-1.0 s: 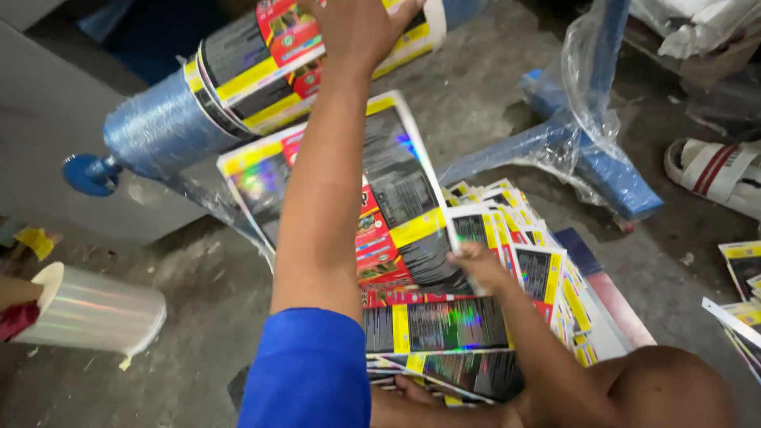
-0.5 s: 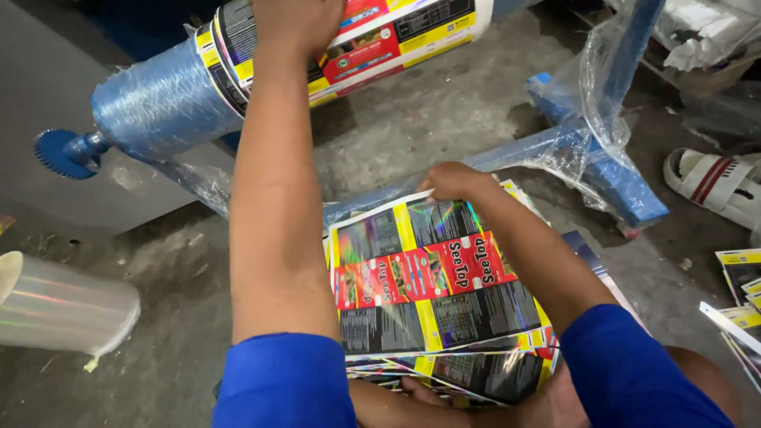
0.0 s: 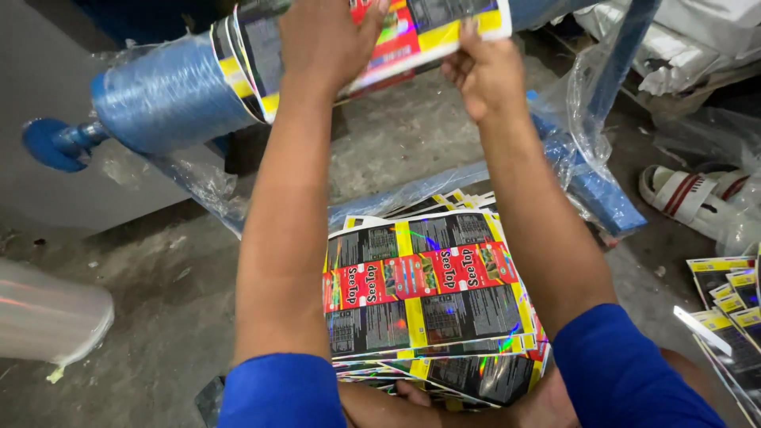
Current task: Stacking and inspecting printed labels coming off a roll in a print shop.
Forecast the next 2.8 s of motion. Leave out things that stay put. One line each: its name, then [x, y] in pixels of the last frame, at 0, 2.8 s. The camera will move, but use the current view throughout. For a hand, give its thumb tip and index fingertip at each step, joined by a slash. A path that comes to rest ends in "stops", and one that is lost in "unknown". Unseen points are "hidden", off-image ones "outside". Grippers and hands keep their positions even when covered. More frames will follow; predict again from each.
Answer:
left hand: [383, 3]/[346, 5] [359, 24]/[337, 17]
right hand: [476, 26]/[469, 23] [476, 43]/[454, 35]

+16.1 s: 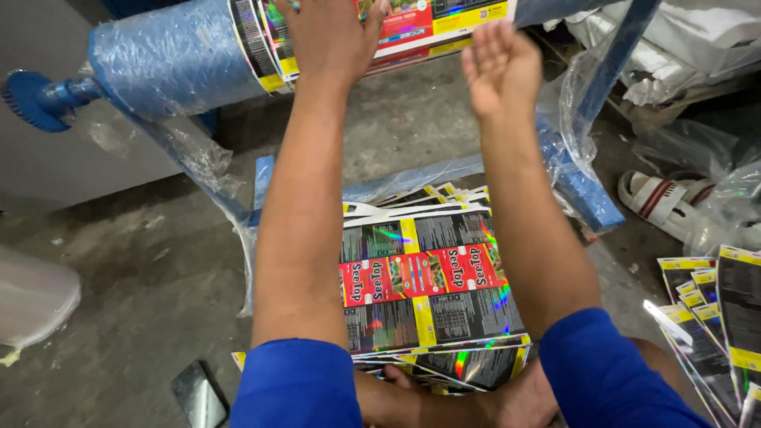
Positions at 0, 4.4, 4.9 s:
right hand: [509, 24]/[495, 17] [548, 5]/outside outside

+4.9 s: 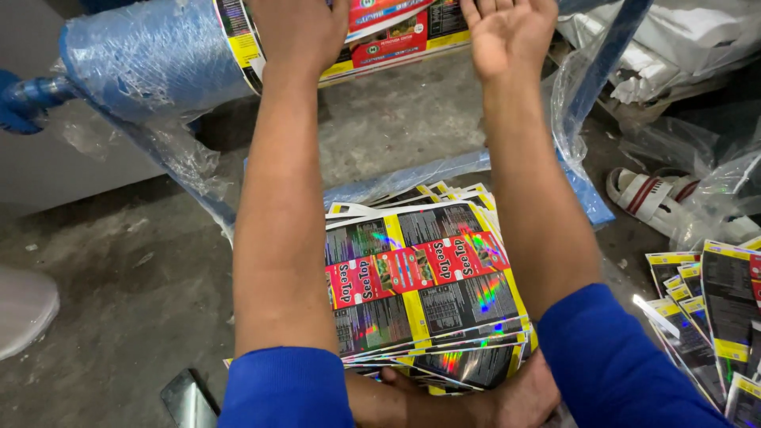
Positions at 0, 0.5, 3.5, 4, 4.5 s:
printed label sheet: [375, 10] [390, 31] hidden hidden hidden
printed label sheet: hidden hidden [407, 282] [396, 264] [396, 264]
right hand: outside outside/[502, 1] [427, 220]/[417, 212] [504, 21]/[500, 9] outside

